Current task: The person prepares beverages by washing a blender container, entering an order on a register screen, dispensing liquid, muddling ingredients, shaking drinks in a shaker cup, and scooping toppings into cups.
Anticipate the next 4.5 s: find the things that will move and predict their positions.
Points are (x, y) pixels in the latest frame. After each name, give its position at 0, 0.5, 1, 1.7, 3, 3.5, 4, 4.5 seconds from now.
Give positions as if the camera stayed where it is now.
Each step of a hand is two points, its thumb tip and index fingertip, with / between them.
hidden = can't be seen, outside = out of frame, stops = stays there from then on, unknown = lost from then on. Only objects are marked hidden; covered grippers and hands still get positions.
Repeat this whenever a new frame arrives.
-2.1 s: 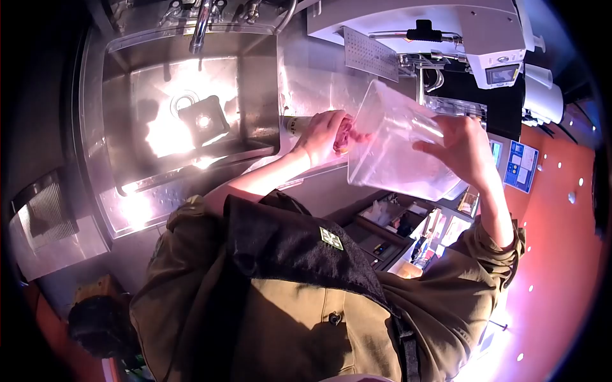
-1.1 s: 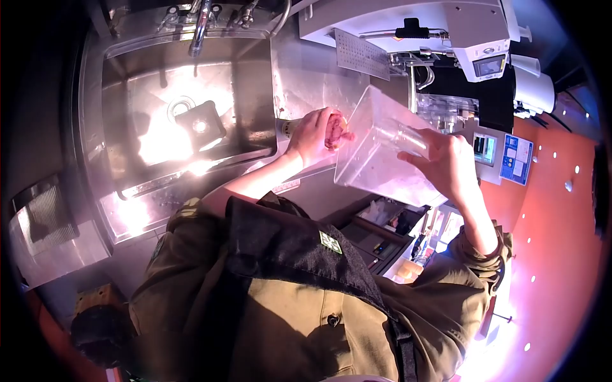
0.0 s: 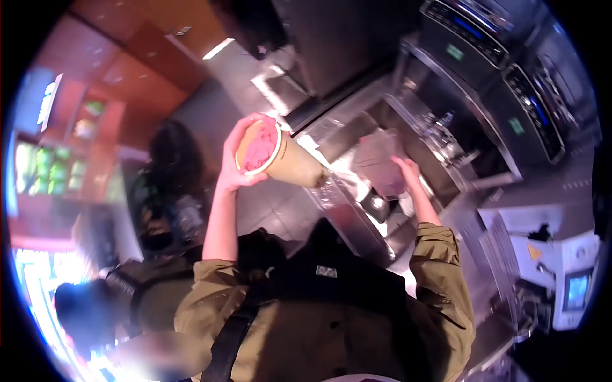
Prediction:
paper cup of pink smoothie: (280, 156) (284, 218) (345, 228) (308, 210) (312, 176) (316, 174) (354, 168) (377, 168)
left hand: (266, 178)/(265, 116) (290, 239)/(268, 185) (341, 264)/(330, 202) (317, 219)/(270, 182) (336, 187)/(276, 151) (342, 180)/(288, 155) (376, 179)/(327, 147) (390, 180)/(364, 144)
right hand: (394, 159)/(398, 168) (375, 182)/(387, 166) (349, 259)/(340, 213) (324, 247)/(333, 202) (448, 142)/(452, 133) (389, 153)/(383, 157) (386, 162)/(366, 149) (411, 156)/(390, 155)

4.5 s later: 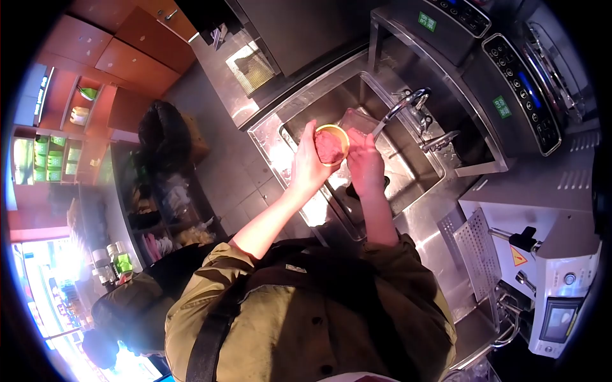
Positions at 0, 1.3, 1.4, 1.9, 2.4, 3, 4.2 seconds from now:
paper cup of pink smoothie: (330, 146) (260, 163) (240, 176) (214, 330) (175, 372) (172, 359) hidden
left hand: (342, 159)/(311, 121) (273, 175)/(237, 146) (251, 186)/(208, 163) (216, 329)/(201, 333) (170, 369)/(172, 381) (178, 360)/(180, 373) (338, 101)/(348, 107)
right hand: (370, 134)/(349, 132) (363, 154)/(380, 153) (358, 171)/(372, 165) (280, 217)/(291, 211) (225, 281)/(233, 272) (229, 286)/(236, 278) (370, 146)/(375, 149)

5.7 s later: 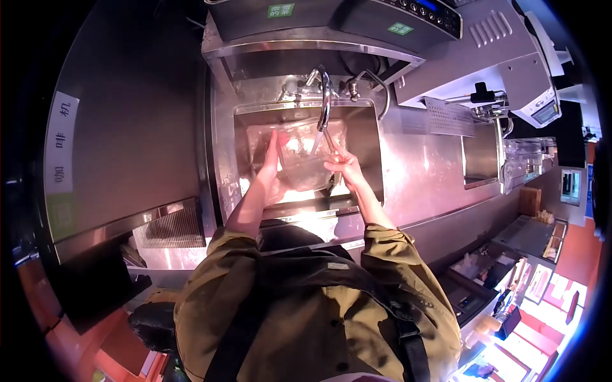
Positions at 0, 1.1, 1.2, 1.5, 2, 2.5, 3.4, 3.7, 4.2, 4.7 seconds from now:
clear blender pitcher: (304, 156) (283, 139) (283, 138) (317, 142) (351, 147) (376, 179) (460, 166) hidden hidden hidden
black square blender lid: (334, 185) (334, 185) (334, 185) (334, 185) (297, 168) (288, 150) (455, 190) (501, 183) hidden hidden
left hand: (272, 131)/(286, 136) (255, 152)/(257, 148) (270, 176)/(271, 173) (323, 177)/(323, 173) (304, 158)/(302, 158) (307, 142)/(305, 124) (443, 197)/(447, 188) (490, 198)/(494, 188) (520, 230)/(513, 231) (545, 281)/(542, 285)
right hand: (327, 165)/(329, 142) (306, 157)/(310, 144) (305, 156)/(309, 145) (338, 164)/(343, 144) (356, 151)/(369, 126) (354, 173)/(361, 153) (460, 211)/(473, 199) (458, 243)/(466, 236) (492, 277)/(489, 272) (461, 281)/(459, 282)

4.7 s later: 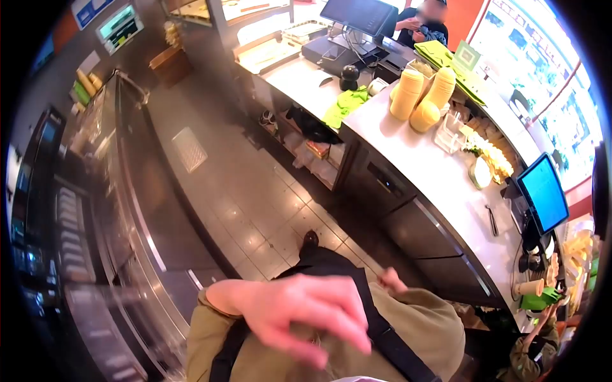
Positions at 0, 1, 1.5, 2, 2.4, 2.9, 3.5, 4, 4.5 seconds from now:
black barcode scanner: (349, 77) (349, 77) (349, 73) (408, 31) (409, 41) (416, 49) (412, 51) (398, 27) (398, 27)
left hand: (327, 367)/(360, 347) (302, 79)/(295, 70) (313, 82)/(294, 69) (310, 86)/(293, 72) (298, 89)/(293, 66) (309, 85)/(293, 70) (312, 85)/(294, 69) unknown
right hand: (376, 276)/(378, 281) (359, 32)/(365, 24) (347, 65)/(361, 57) (398, 24)/(414, 23) (405, 33)/(415, 33) (409, 41)/(423, 42) (411, 43)/(423, 44) (336, 14)/(339, 11) (324, 15)/(327, 10)

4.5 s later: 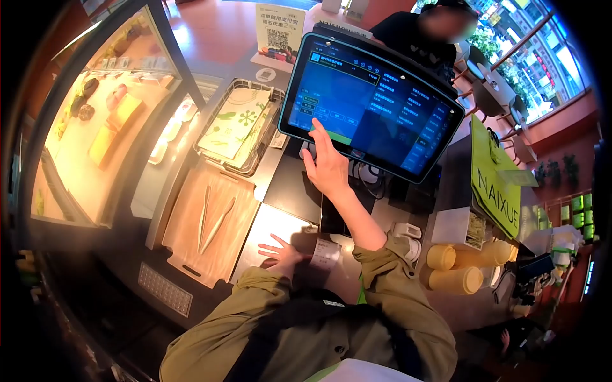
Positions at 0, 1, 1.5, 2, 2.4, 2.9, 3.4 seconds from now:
right hand: (307, 153)/(313, 134) (319, 146)/(327, 132) (325, 154)/(332, 140) (327, 157)/(333, 152) (334, 162)/(341, 156) (346, 161)/(355, 152) (424, 197)/(432, 179)

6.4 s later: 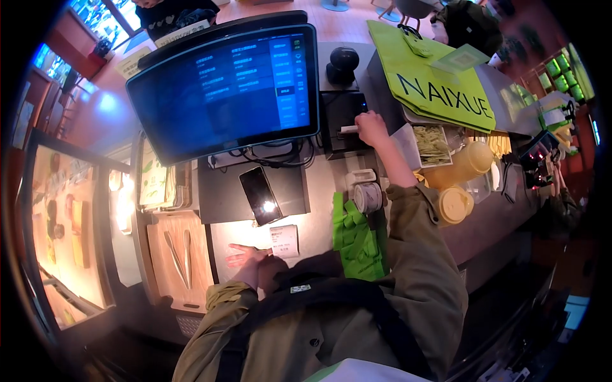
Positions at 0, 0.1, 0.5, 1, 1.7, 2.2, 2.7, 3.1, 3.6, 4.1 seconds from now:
long white printed receipt: (350, 129) (349, 129) (352, 134) (357, 153) (104, 187) (127, 37) (129, 38) (96, 54) hidden hidden
right hand: (361, 131)/(358, 125) (361, 127)/(360, 125) (368, 127)/(369, 127) (380, 164)/(378, 159) (125, 183)/(125, 178) (145, 31)/(146, 30) (141, 42)/(145, 38) (105, 74)/(106, 77) (154, 349)/(159, 350) (156, 303)/(158, 302)

